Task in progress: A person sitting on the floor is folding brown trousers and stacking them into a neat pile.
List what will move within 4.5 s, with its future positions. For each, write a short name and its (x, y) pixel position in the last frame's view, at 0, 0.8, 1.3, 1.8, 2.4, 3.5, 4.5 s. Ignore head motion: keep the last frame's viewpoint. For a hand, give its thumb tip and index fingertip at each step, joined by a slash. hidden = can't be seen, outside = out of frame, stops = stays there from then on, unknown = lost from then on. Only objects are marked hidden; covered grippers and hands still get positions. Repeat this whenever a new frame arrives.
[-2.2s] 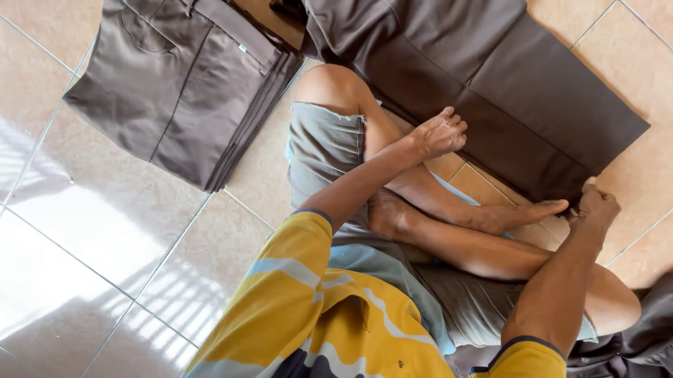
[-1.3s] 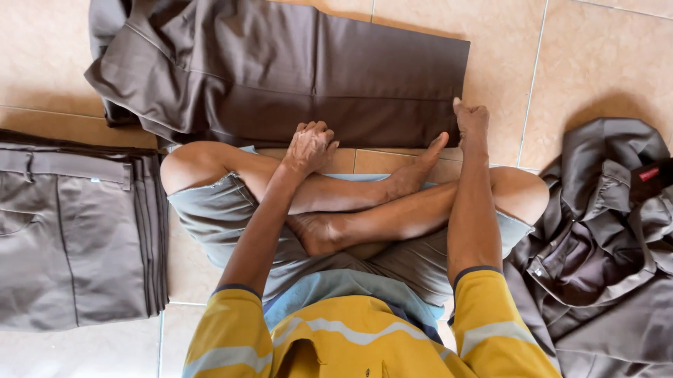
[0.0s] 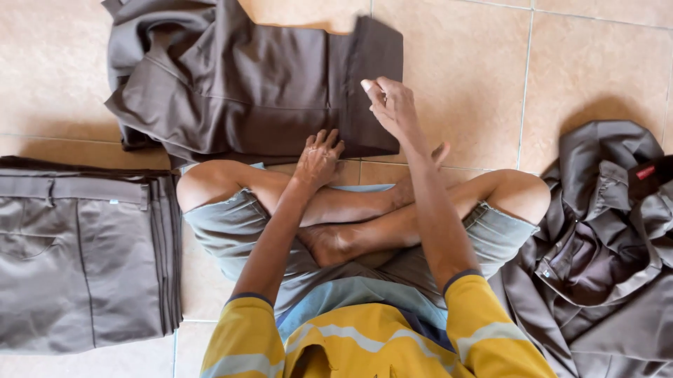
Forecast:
brown trousers: (258, 89) (323, 75) (334, 79) (339, 77) (341, 71) (344, 80) (338, 79)
left hand: (342, 165)/(342, 145) (345, 161)/(344, 141) (304, 148)/(301, 143) (248, 144)/(227, 126) (182, 111)/(171, 113) (221, 114)/(202, 99) (376, 135)/(378, 138)
right hand: (375, 84)/(377, 85) (493, 100)/(522, 95) (444, 116)/(465, 102) (445, 114)/(467, 102) (448, 109)/(475, 100) (445, 111)/(472, 102) (447, 115)/(465, 106)

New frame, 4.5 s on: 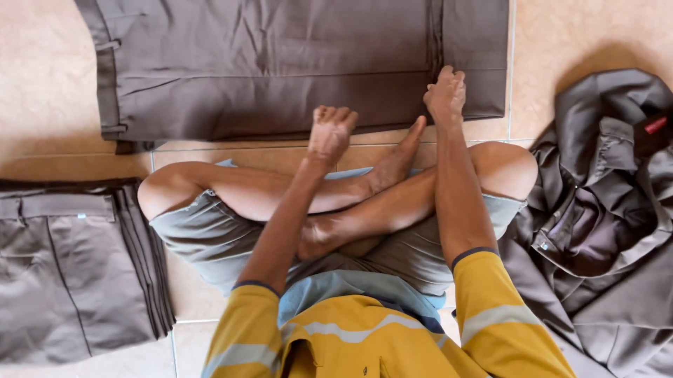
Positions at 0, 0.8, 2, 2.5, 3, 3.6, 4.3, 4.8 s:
brown trousers: (305, 63) (293, 61) (261, 56) (259, 53) (253, 54) (260, 52) (272, 52) (269, 58)
left hand: (347, 121)/(349, 123) (368, 140)/(381, 118) (277, 96)/(263, 84) (300, 99)/(283, 101) (266, 93)/(240, 100) outside (316, 69)/(305, 67) (284, 88)/(279, 91)
right hand: (427, 89)/(445, 77) (441, 88)/(444, 79) (433, 72)/(439, 76) (419, 67)/(429, 73) (403, 78)/(412, 76) (359, 90)/(369, 71) (393, 108)/(395, 118) (385, 115)/(392, 122)

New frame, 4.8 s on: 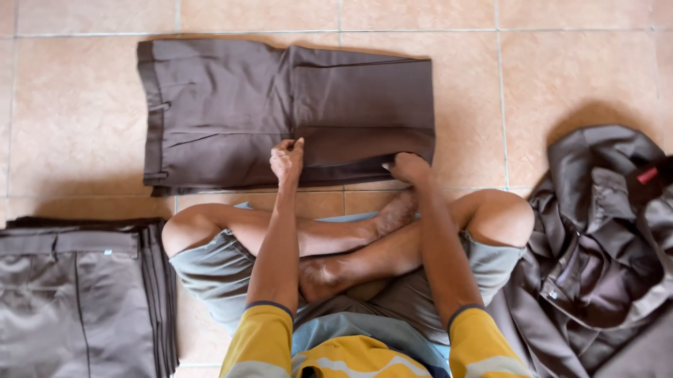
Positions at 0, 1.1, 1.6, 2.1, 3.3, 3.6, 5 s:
brown trousers: (289, 116) (313, 129) (267, 118) (305, 122) (240, 116) (278, 92) (317, 110)
left hand: (301, 140)/(296, 142) (326, 170)/(330, 164) (328, 194)/(326, 192) (350, 188)/(353, 192) (210, 51)/(185, 40) (329, 119)/(334, 97) (312, 197)/(313, 201)
right hand: (391, 163)/(398, 170) (446, 105)/(467, 125) (270, 111)/(274, 100) (372, 138)/(387, 133) (346, 152)/(354, 141) (374, 146)/(360, 147) (356, 141)/(365, 116)

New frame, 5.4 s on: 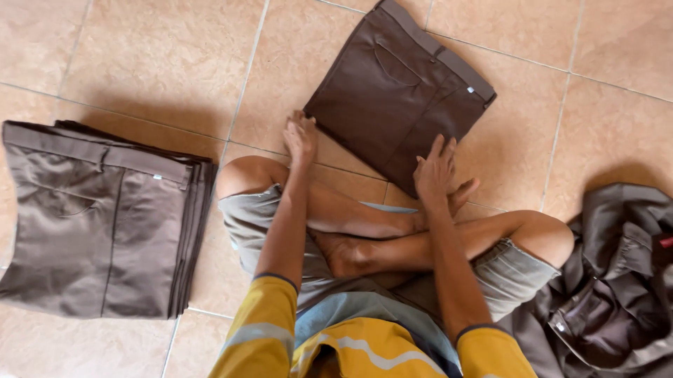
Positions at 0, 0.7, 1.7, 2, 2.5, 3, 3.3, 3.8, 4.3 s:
brown trousers: (397, 97) (399, 98) (387, 113) (382, 112) (376, 98) (376, 103) (380, 108) stops
left hand: (312, 121)/(305, 115) (306, 114)/(305, 114) (301, 112)/(279, 104) (376, 161)/(351, 131) (359, 133)/(343, 103) (355, 137)/(344, 100) (355, 138)/(347, 100) (354, 138)/(349, 101) (376, 157)/(365, 117)
right hand: (418, 159)/(439, 140) (412, 181)/(423, 175) (387, 197)/(393, 195) (439, 157)/(442, 159) (439, 143)/(455, 140) (441, 150)/(448, 152) (436, 144)/(448, 148) (384, 155)/(408, 133) (383, 155)/(409, 131)

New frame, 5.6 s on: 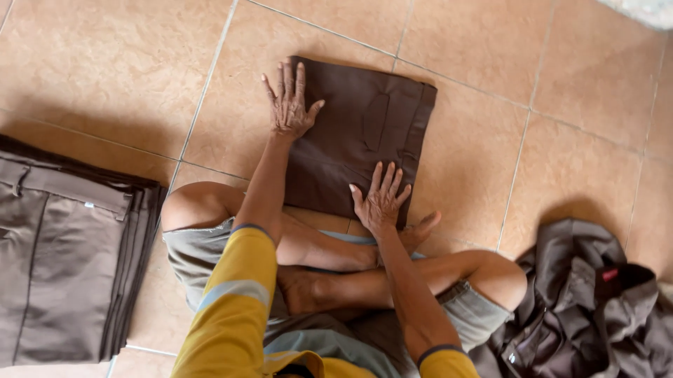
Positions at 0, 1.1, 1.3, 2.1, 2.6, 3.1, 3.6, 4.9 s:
left hand: (326, 99)/(301, 65) (318, 189)/(293, 149) (314, 184)/(292, 142) (285, 140)/(275, 138) (289, 140)/(278, 133) (334, 168)/(303, 131) (335, 173)/(305, 133) (303, 146)/(285, 133)
right hand: (353, 187)/(381, 164) (400, 178)/(421, 178) (396, 181)/(426, 176) (399, 175)/(416, 175) (404, 179)/(420, 178) (394, 172)/(416, 179) (353, 180)/(372, 156) (399, 173)/(419, 178)

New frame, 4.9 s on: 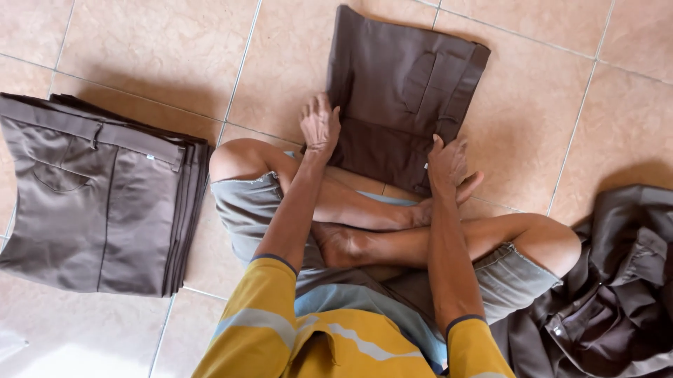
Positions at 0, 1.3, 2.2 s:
right hand: (438, 134)/(460, 138) (423, 135)/(453, 123) (453, 110)/(459, 106)

